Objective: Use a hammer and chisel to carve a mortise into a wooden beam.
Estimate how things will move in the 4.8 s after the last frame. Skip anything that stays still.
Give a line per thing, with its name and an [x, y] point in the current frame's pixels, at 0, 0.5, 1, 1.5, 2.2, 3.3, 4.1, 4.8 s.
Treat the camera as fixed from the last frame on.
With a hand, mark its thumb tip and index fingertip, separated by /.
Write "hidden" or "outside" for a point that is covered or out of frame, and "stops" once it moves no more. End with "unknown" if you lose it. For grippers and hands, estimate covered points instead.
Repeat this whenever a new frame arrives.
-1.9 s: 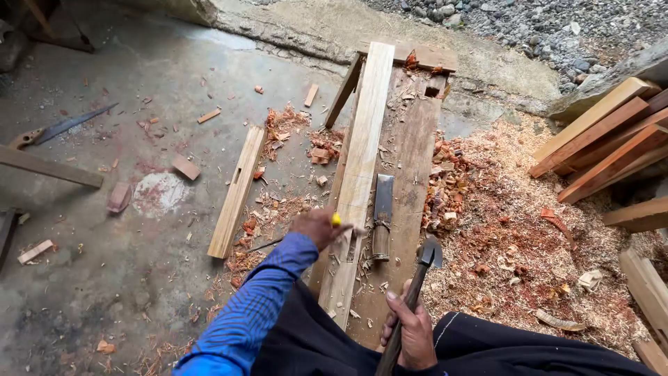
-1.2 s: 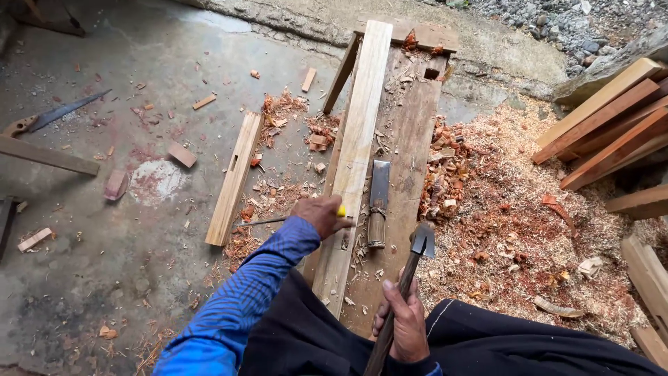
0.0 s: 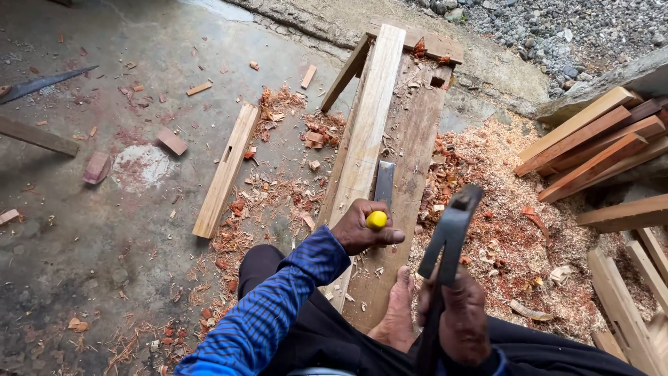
claw hammer with dark wooden handle: [443, 261] [433, 238] [405, 253] [421, 289] [452, 282] [374, 249] [391, 239] [445, 237]
yellow-handled chisel: [369, 225] [367, 242] [360, 247] [359, 193] [316, 214] hidden [342, 249] [329, 203]
left hand: [401, 236]/[384, 234] [398, 259]/[393, 244] [389, 267]/[387, 254] [391, 182]/[379, 189] [343, 203]/[331, 218] [371, 243]/[359, 247] [373, 249]/[356, 249] [370, 220]/[358, 225]
right hand: [455, 279]/[432, 281] [449, 256]/[442, 282] [411, 279]/[404, 300] [434, 294]/[403, 307] [463, 293]/[425, 299] [386, 269]/[399, 275] [414, 266]/[389, 253] [454, 249]/[427, 275]

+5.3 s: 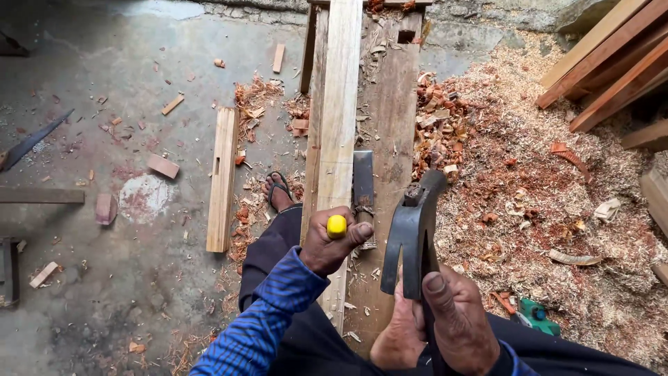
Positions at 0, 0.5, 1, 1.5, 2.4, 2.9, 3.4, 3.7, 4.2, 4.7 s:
claw hammer with dark wooden handle: [423, 261] [425, 262] [423, 276] [365, 266] [367, 263] [425, 258] [406, 240] [409, 201] [375, 164] [382, 131]
yellow-handled chisel: [335, 232] [346, 241] [350, 247] [348, 252] [344, 261] [301, 219] [334, 186] [342, 179] stops
left hand: [369, 231]/[352, 239] [381, 239]/[363, 246] [381, 246]/[365, 249] [375, 250]/[361, 246] [370, 254]/[365, 238] [323, 192]/[311, 202] [363, 167]/[356, 178] [373, 166]/[355, 172] [362, 168]/[355, 157] [364, 168]/[358, 161]
right hand: [432, 278]/[407, 291] [438, 281]/[410, 286] [449, 311]/[411, 267] [375, 292]/[398, 289] [376, 285]/[389, 297] [394, 270]/[405, 278] [385, 271]/[396, 269] [398, 229]/[402, 221] [396, 188]/[398, 179] [399, 158]/[402, 147]

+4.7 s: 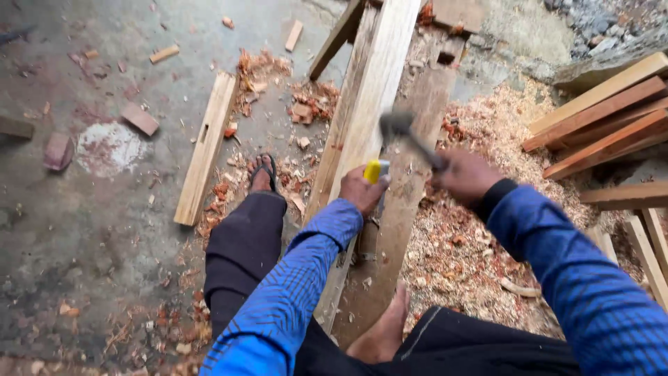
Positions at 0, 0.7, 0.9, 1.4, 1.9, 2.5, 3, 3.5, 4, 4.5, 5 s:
claw hammer with dark wooden handle: [421, 149] [503, 247] [491, 234] [503, 224] [499, 226] [490, 226] [488, 241] [488, 265] [418, 281] [397, 281] [441, 259]
yellow-handled chisel: [367, 183] [359, 224] [367, 214] [310, 257] [320, 243] [346, 159] [358, 212] [372, 242] [376, 266] [352, 269] [378, 225]
left hand: [389, 179]/[382, 170] [393, 218]/[379, 226] [403, 222]/[386, 218] [338, 280]/[337, 265] [331, 263]/[332, 258] [384, 152]/[364, 148] [394, 205]/[380, 210] [407, 248]/[386, 243] [414, 281]/[415, 267] [385, 288]/[382, 275] [410, 231]/[393, 221]
right hand: [430, 181]/[435, 170] [471, 288]/[483, 280] [459, 266]/[470, 256] [467, 254]/[479, 243] [463, 258]/[472, 246] [454, 259]/[466, 248] [455, 265]/[467, 258] [461, 280]/[470, 284] [439, 313]/[437, 308] [413, 312]/[430, 310] [436, 288]/[423, 285]

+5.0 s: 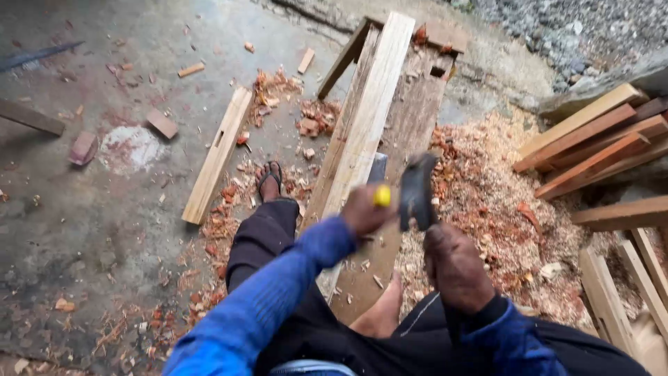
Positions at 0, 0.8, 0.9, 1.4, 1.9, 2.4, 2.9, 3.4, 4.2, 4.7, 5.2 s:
claw hammer with dark wooden handle: [426, 217] [429, 229] [440, 220] [449, 224] [433, 221] [382, 245] [386, 237] [427, 233] [434, 215] [449, 188] [417, 159]
yellow-handled chisel: [374, 205] [363, 224] [335, 191] [352, 208] [356, 219] [341, 244] [341, 261] [341, 281] [379, 173] [380, 176] [377, 178]
left hand: [402, 208]/[387, 203] [402, 261]/[381, 249] [402, 199]/[380, 191] [384, 205]/[366, 216] [390, 218]/[366, 229] [379, 243]/[366, 241] [375, 234]/[373, 233] [374, 292]/[352, 286] [415, 164]/[401, 176] [408, 168]/[395, 177] [404, 175]/[393, 176]
right hand: [422, 238]/[412, 245] [438, 242]/[419, 257] [445, 239]/[420, 244] [458, 235]/[433, 252] [446, 233]/[425, 250] [400, 272]/[418, 278] [405, 264]/[414, 266] [433, 252]/[419, 264] [440, 234]/[422, 247] [456, 197]/[445, 221] [426, 169]/[431, 192]

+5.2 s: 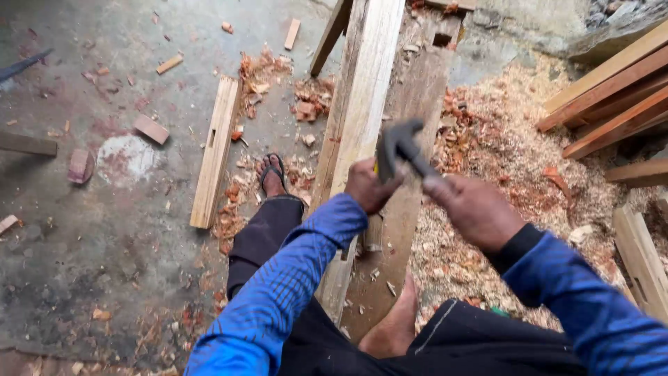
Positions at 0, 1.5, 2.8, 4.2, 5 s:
claw hammer with dark wooden handle: [417, 165] [453, 119] [456, 209] [450, 69] [485, 145]
yellow-handled chisel: [373, 180] [369, 175] [361, 171] [355, 171] [367, 177]
left hand: [404, 175]/[392, 174] [388, 168]/[379, 174] [391, 161]/[386, 167] [377, 155]/[375, 164] [396, 165]/[385, 176]
right hand: [429, 180]/[437, 203] [449, 119]/[447, 149] [426, 231]/[440, 229] [438, 108]/[444, 100] [462, 179]/[474, 173]

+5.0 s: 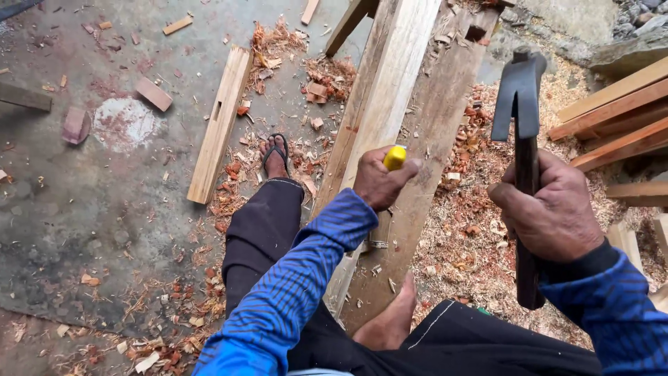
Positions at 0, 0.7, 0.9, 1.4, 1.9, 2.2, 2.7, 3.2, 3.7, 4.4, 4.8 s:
claw hammer with dark wooden handle: [525, 155] [469, 114] [582, 136] [587, 141] [567, 73] [544, 82] [580, 76] [589, 59] [547, 74] [542, 228] [529, 242]
yellow-handled chisel: [387, 170] [381, 166] [384, 162] [383, 161] [383, 154] [383, 169] [380, 167] [378, 163] [376, 170] [365, 218] [353, 248]
left hand: [420, 162]/[406, 172] [408, 161]/[397, 167] [408, 154]/[399, 162] [407, 155]/[399, 161] [403, 151]/[399, 155] [400, 158]/[395, 161] [402, 159]/[395, 164] [397, 159]/[390, 166] [394, 163]/[385, 169] [400, 212]/[379, 224] [396, 247]/[374, 257]
right hand: [494, 187]/[508, 183] [474, 154]/[476, 148] [527, 108]/[528, 121] [487, 150]/[490, 147] [485, 157]/[487, 151] [523, 121]/[530, 117] [545, 99]/[551, 102] [521, 98]/[531, 99] [507, 91]/[516, 102] [498, 270]/[509, 259] [489, 269]/[504, 263]

